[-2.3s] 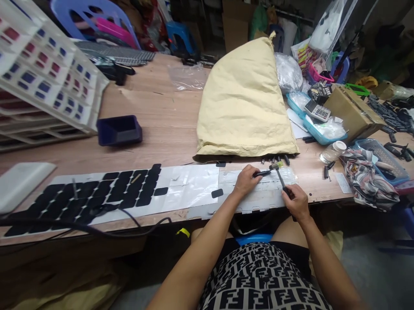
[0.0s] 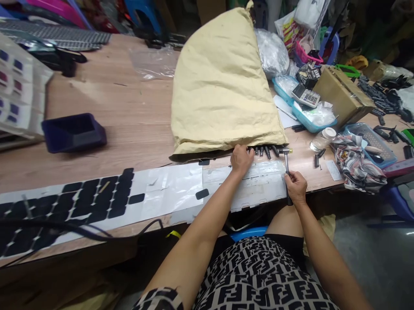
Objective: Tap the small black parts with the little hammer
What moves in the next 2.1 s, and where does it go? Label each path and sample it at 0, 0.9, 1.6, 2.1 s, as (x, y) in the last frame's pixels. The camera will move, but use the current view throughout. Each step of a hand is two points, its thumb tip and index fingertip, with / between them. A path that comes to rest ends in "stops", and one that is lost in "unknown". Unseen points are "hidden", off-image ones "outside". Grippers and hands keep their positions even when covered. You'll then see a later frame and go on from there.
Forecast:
small metal hammer with black grip: (287, 171) (270, 176) (263, 177) (291, 167)
small black oblong part: (249, 149) (248, 169) (248, 169) (251, 206)
left hand: (252, 150)/(250, 151) (250, 171)/(251, 168) (250, 172)/(251, 167) (250, 208)/(254, 201)
right hand: (287, 174)/(286, 174) (276, 187)/(274, 184) (270, 187)/(268, 183) (290, 170)/(291, 169)

